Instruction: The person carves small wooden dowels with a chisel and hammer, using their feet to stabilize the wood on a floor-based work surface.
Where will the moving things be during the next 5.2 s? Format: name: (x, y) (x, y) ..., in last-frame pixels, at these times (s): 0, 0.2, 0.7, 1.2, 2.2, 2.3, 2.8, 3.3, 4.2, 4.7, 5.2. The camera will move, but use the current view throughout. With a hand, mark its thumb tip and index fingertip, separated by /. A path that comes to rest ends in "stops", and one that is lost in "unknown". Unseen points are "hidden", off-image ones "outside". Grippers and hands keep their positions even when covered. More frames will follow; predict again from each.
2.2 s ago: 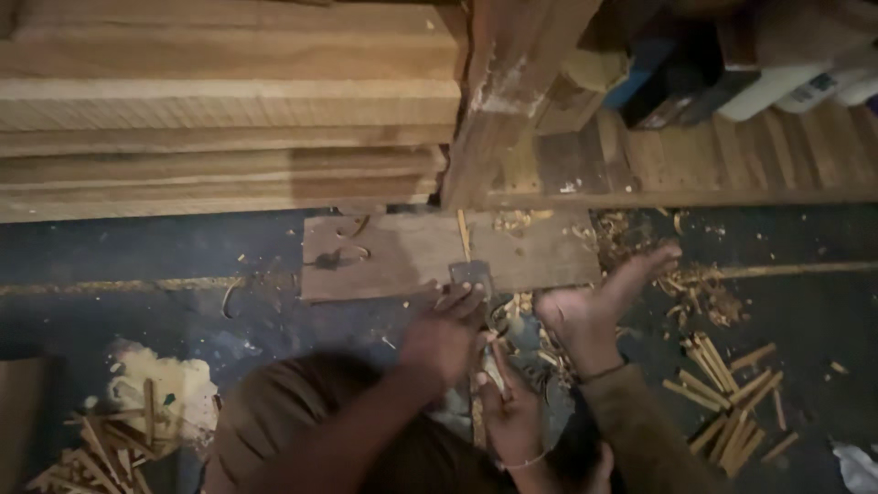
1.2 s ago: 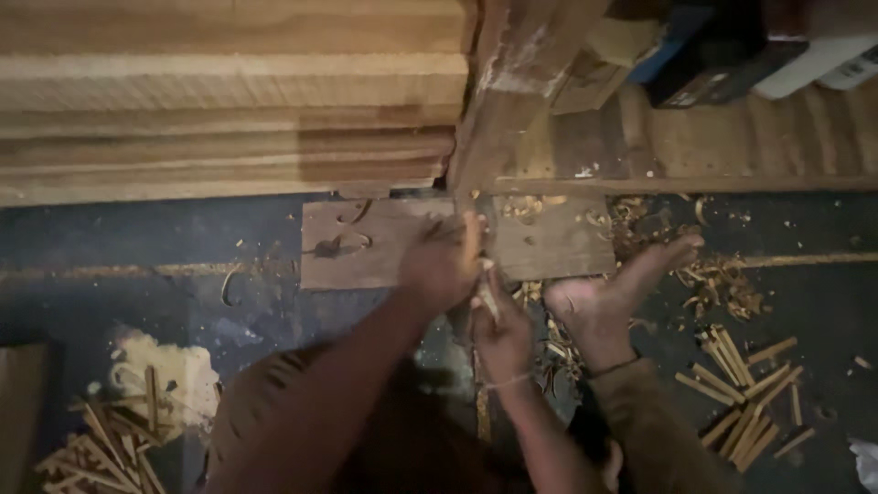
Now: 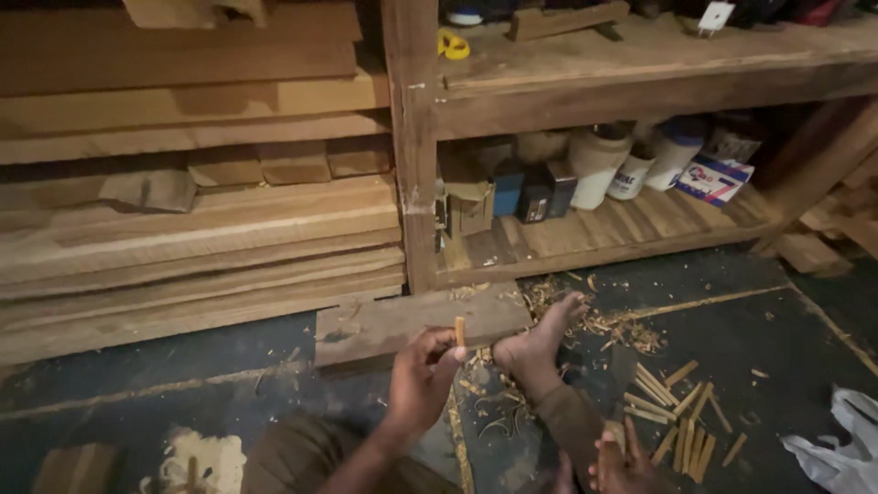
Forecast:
wide chisel with wooden handle: (617, 412) (617, 412) (612, 414) (616, 436) (762, 470) (752, 464) (726, 425) (702, 458) (700, 455) outside outside
small wooden dowel: (460, 336) (463, 353) (449, 367) (340, 423) hidden hidden hidden hidden hidden hidden hidden
small wooden dowel: hidden hidden hidden hidden hidden hidden hidden hidden (685, 480) outside outside
left hand: (461, 353)/(460, 340) (459, 356)/(467, 341) (440, 363)/(454, 323) (377, 353)/(378, 325) (518, 493)/(531, 476) outside/(533, 478) (524, 492)/(537, 473) (529, 493)/(539, 472) (516, 478)/(536, 455) (555, 459)/(568, 447) outside/(522, 490)
right hand: (607, 432)/(629, 423) (607, 430)/(627, 418) (602, 433)/(620, 418) (600, 450)/(626, 441) (745, 474)/(760, 492) (738, 471)/(751, 490) (707, 432)/(735, 432) outside/(705, 492) (692, 489)/(698, 489) outside outside

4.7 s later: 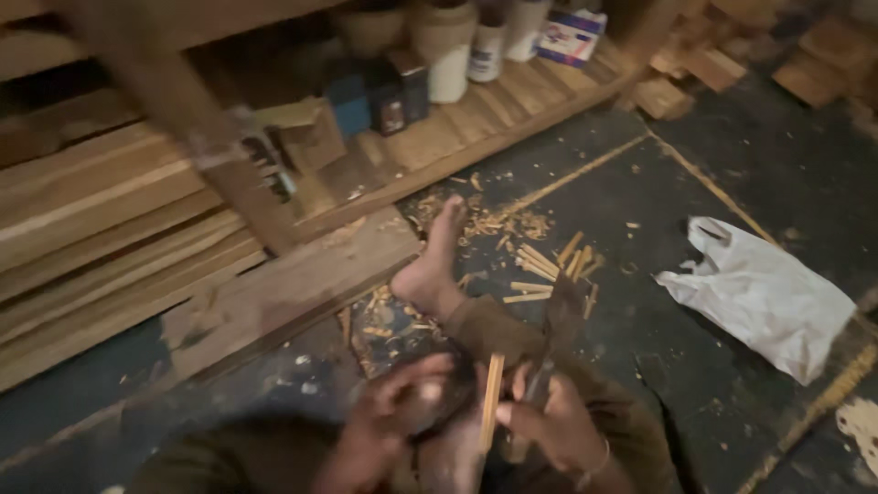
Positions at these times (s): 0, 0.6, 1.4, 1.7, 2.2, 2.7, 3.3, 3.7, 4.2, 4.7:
wide chisel with wooden handle: (542, 377) (489, 406) (439, 341) (320, 235) (232, 237) (227, 241) (233, 240) (238, 245) (226, 240) (230, 242)
small wooden dowel: (491, 401) (408, 466) (300, 388) (277, 305) (278, 301) (280, 299) (281, 299) (273, 296) stops
left hand: (431, 391)/(445, 366) (413, 462)/(406, 438) (299, 392)/(292, 372) (277, 311)/(272, 296) (278, 307)/(268, 298) (281, 306)/(276, 300) (280, 306)/(276, 299) (271, 305)/(269, 294) stops
right hand: (505, 403)/(519, 391) (468, 445)/(468, 399) (428, 372)/(431, 338) (295, 231)/(312, 227) (212, 223)/(228, 222) (202, 232)/(224, 229) (211, 233)/(225, 224) (220, 233)/(227, 230) (200, 229)/(217, 209) (203, 232)/(215, 224)

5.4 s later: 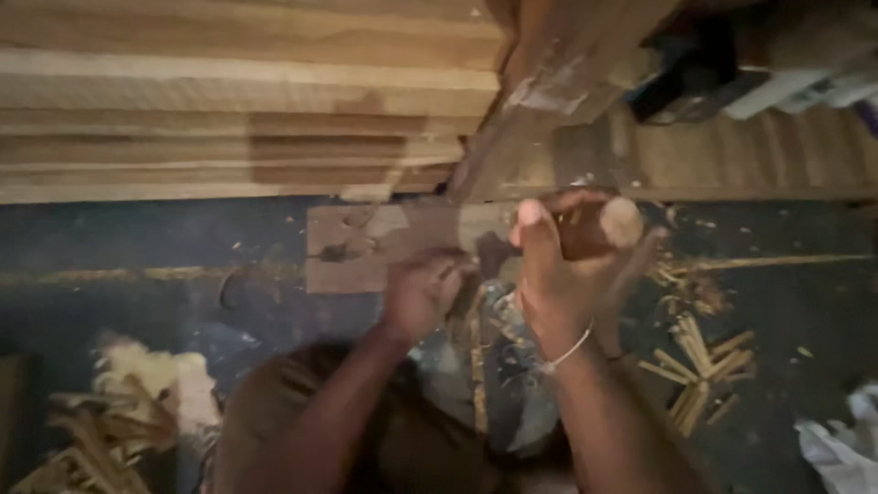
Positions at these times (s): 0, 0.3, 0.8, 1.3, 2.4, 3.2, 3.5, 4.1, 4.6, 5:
wide chisel with wooden handle: (556, 239) (545, 239) (549, 240) (555, 254) (558, 260) (524, 245) (509, 197) (536, 240) (496, 245) (509, 241)
small wooden dowel: (471, 263) (466, 261) (472, 267) (463, 271) (473, 268) (463, 260) (452, 218) (453, 262) (458, 265) (452, 257)
left hand: (463, 276)/(469, 265) (458, 279)/(465, 265) (467, 272)/(467, 260) (462, 276)/(462, 266) (464, 271)/(466, 260) (458, 273)/(459, 261) (438, 223)/(448, 226) (452, 266)/(451, 253) (452, 269)/(451, 258) (447, 262)/(448, 251)
right hand: (546, 230)/(580, 219) (535, 226)/(562, 225) (539, 214)/(565, 208) (549, 220)/(574, 229) (569, 222)/(576, 229) (540, 253)/(565, 246) (507, 223)/(520, 210) (525, 210)/(544, 219) (489, 232)/(505, 229) (493, 231)/(497, 233)

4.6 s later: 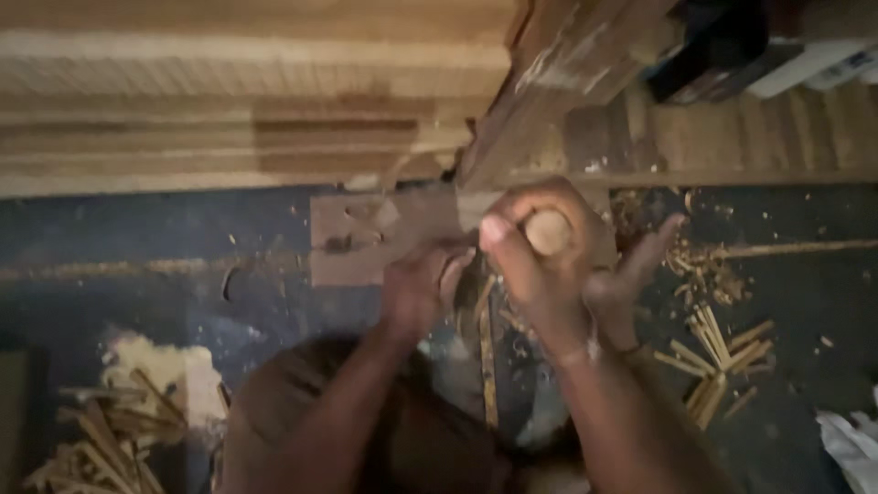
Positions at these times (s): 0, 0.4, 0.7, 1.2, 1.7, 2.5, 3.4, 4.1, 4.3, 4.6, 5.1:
wide chisel with wooden handle: (510, 239) (523, 233) (524, 250) (575, 339) (608, 411) (589, 392) (564, 389) (525, 301) (522, 306) (525, 322) (523, 329)
small wooden dowel: (468, 255) (462, 248) (452, 253) (456, 288) (571, 471) outside (548, 373) (480, 221) (479, 216) (480, 221) (483, 226)
left hand: (462, 260)/(461, 249) (457, 253)/(457, 241) (441, 264)/(453, 236) (430, 304)/(435, 298) (534, 466)/(550, 446) outside (529, 390)/(538, 374) (468, 237)/(459, 226) (470, 239)/(456, 231) (484, 239)/(469, 233) (484, 237)/(456, 228)
right hand: (502, 224)/(520, 222) (506, 222)/(510, 225) (529, 238)/(540, 241) (591, 406)/(598, 389) (626, 462)/(597, 410) (559, 430)/(560, 413) (543, 429)/(542, 412) (518, 348)/(524, 316) (519, 354)/(530, 320) (520, 367)/(536, 336) (521, 371)/(535, 337)

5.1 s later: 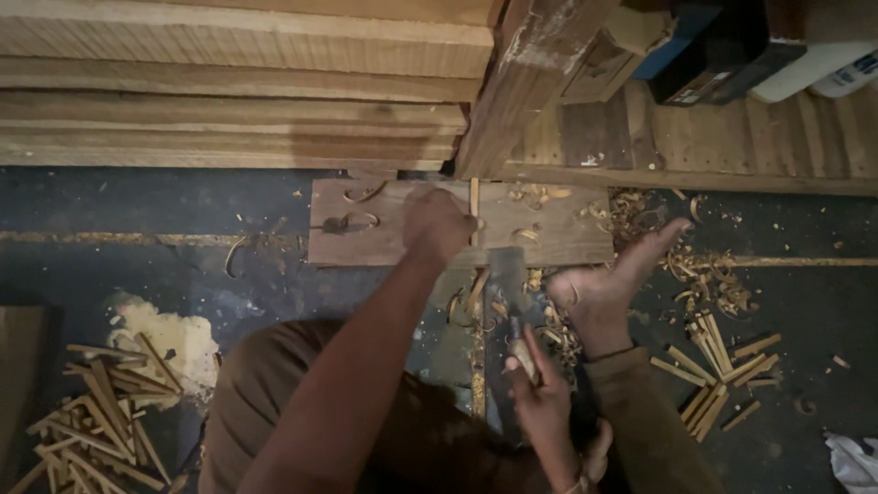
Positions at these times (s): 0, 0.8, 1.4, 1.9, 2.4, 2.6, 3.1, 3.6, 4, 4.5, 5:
wide chisel with wooden handle: (514, 320) (492, 324) (488, 271) (497, 329) (489, 311) (491, 287) (518, 308) (568, 366) (569, 369) (602, 355) (515, 325)
small wooden dowel: (475, 210) (475, 204) (475, 204) (475, 204) (475, 204) (475, 204) (521, 253) (569, 304) (570, 318) (510, 292) (477, 204)
left hand: (478, 224)/(451, 214) (489, 281)/(485, 258) (484, 268)/(494, 242) (494, 319)/(502, 286) (490, 317)/(494, 285) (485, 293)/(495, 259) (503, 297)/(510, 274) (524, 297)/(519, 284) (567, 323)/(565, 311) (502, 299)/(502, 291) (481, 208)/(460, 200)
right hand: (509, 362)/(526, 328) (487, 356)/(502, 326) (481, 306)/(496, 272) (493, 357)/(506, 321) (484, 358)/(499, 321) (484, 331)/(493, 299) (511, 344)/(527, 313) (586, 400)/(575, 356) (596, 406)/(583, 361) (619, 393)/(610, 353) (522, 370)/(527, 341)

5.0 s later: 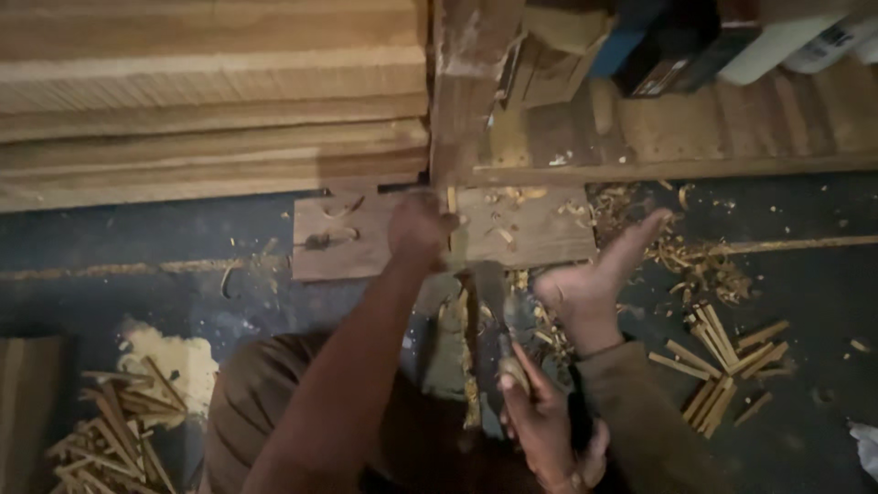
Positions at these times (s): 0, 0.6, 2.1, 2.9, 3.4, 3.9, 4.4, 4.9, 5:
wide chisel with wooden handle: (501, 332) (474, 326) (478, 289) (471, 318) (475, 258) (486, 338) (470, 304) (467, 241) (468, 253)
small wooden dowel: (453, 217) (438, 222) (425, 189) stops
left hand: (458, 220)/(439, 214) (464, 229)/(429, 215) (477, 303)/(479, 267) (471, 324)/(471, 285) (471, 259)/(477, 228) (488, 349)/(486, 309) (475, 313)/(472, 273) (465, 243)/(470, 213) (473, 260)/(475, 236)
right hand: (508, 376)/(515, 348) (478, 367)/(487, 334) (476, 334)/(487, 304) (472, 355)/(484, 321) (474, 290)/(489, 257) (491, 383)/(502, 345) (469, 337)/(480, 304) (464, 274)/(475, 240) (469, 286)/(484, 253)

